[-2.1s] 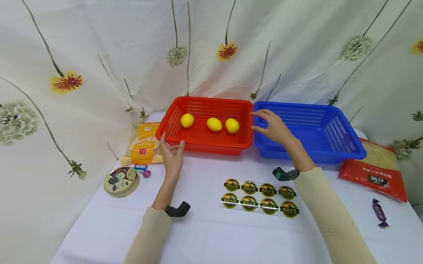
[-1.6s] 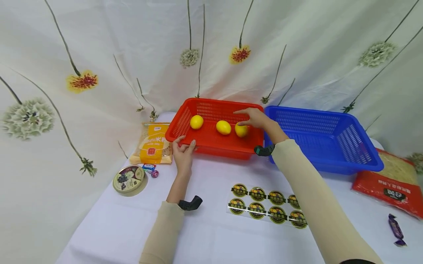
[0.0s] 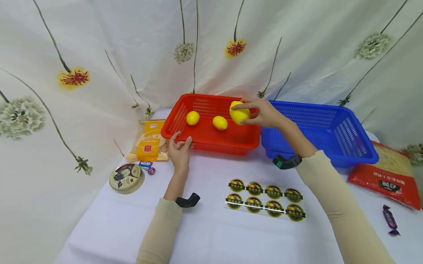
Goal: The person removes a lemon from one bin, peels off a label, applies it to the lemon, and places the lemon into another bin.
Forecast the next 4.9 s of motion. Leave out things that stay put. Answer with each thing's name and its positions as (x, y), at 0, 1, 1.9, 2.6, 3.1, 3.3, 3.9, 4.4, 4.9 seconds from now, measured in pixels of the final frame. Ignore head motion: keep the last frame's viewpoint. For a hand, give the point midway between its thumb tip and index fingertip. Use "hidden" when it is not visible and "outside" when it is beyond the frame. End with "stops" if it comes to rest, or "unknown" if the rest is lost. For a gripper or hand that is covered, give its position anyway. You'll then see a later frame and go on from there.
yellow lemon: (239, 112) (268, 172) stops
round black and gold label: (237, 186) (237, 186) (237, 186) (237, 186) (241, 191) (241, 190) (241, 192) (247, 192) (281, 174)
left hand: (176, 134) (177, 133) (220, 173) (224, 177) (226, 180) (226, 180) (226, 181) (222, 180) (248, 168)
right hand: (230, 118) (257, 170) (259, 167) (236, 180) (233, 183) (233, 184) (235, 184) (244, 185) (277, 167)

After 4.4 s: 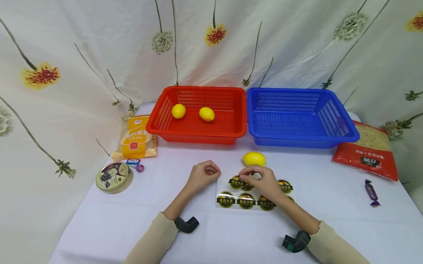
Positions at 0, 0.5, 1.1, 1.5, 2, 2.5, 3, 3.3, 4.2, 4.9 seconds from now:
yellow lemon: (254, 160) (254, 160) (252, 162) (249, 167) stops
round black and gold label: (237, 182) (269, 162) (262, 162) (252, 167) stops
left hand: (211, 172) (236, 158) (244, 162) (241, 166) (240, 166) (241, 166) (240, 166) (240, 162) (239, 163) (244, 168)
right hand: (232, 175) (263, 155) (256, 155) (245, 159) (244, 160) (243, 166) (243, 167) (242, 168) (247, 164) (248, 164)

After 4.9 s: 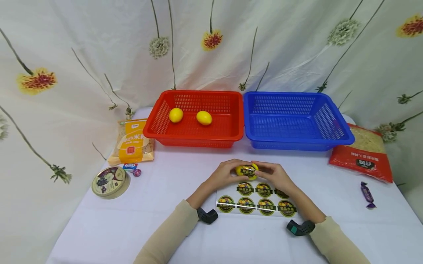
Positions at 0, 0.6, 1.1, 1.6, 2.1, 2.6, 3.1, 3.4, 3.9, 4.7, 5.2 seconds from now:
yellow lemon: (247, 171) (254, 166) (262, 161) (307, 106) (311, 121) (303, 131) stops
round black and gold label: (247, 171) (256, 165) (264, 160) (309, 107) (314, 120) (305, 129) stops
right hand: (245, 167) (313, 138) (317, 136) (317, 136) (317, 136) (317, 136) (317, 137) (317, 137) (298, 131) (190, 104) (189, 119)

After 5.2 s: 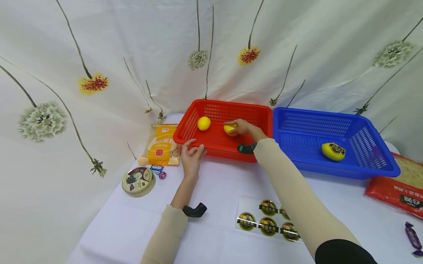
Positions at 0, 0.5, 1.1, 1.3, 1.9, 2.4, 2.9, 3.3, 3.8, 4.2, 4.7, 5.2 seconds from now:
yellow lemon: (231, 129) (232, 126) (268, 151) (278, 172) (280, 187) stops
left hand: (190, 142) (191, 142) (191, 142) (191, 141) (197, 144) (247, 196) stops
right hand: (218, 128) (218, 125) (260, 155) (269, 173) (272, 187) (277, 190) (265, 203) (264, 203) (264, 199) (263, 201) (263, 203) (272, 202)

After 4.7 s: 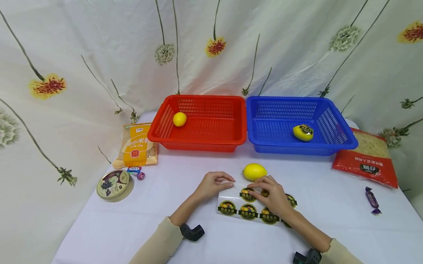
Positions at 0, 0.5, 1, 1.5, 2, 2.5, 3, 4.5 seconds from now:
round black and gold label: (249, 194) (252, 194) (268, 179) (261, 177) (254, 177) stops
left hand: (225, 183) (224, 184) (241, 167) (245, 174) (245, 176) (244, 175) (244, 176) (243, 171)
right hand: (240, 191) (248, 188) (262, 173) (254, 169) (247, 170) (246, 174) (246, 176) (249, 173)

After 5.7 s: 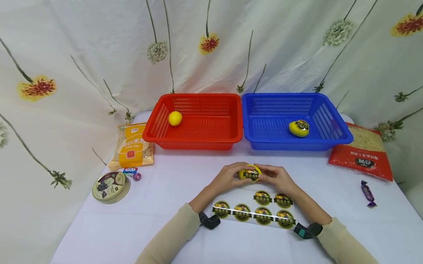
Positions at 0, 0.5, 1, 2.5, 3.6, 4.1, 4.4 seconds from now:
yellow lemon: (250, 173) (250, 174) (251, 175) (280, 121) (275, 125) stops
round black and gold label: (250, 175) (250, 174) (252, 175) (281, 120) (277, 123) stops
left hand: (245, 175) (244, 175) (246, 176) (274, 120) (219, 101) (146, 133) (157, 138)
right hand: (248, 171) (289, 146) (303, 135) (304, 136) (302, 136) (272, 120) (211, 104)

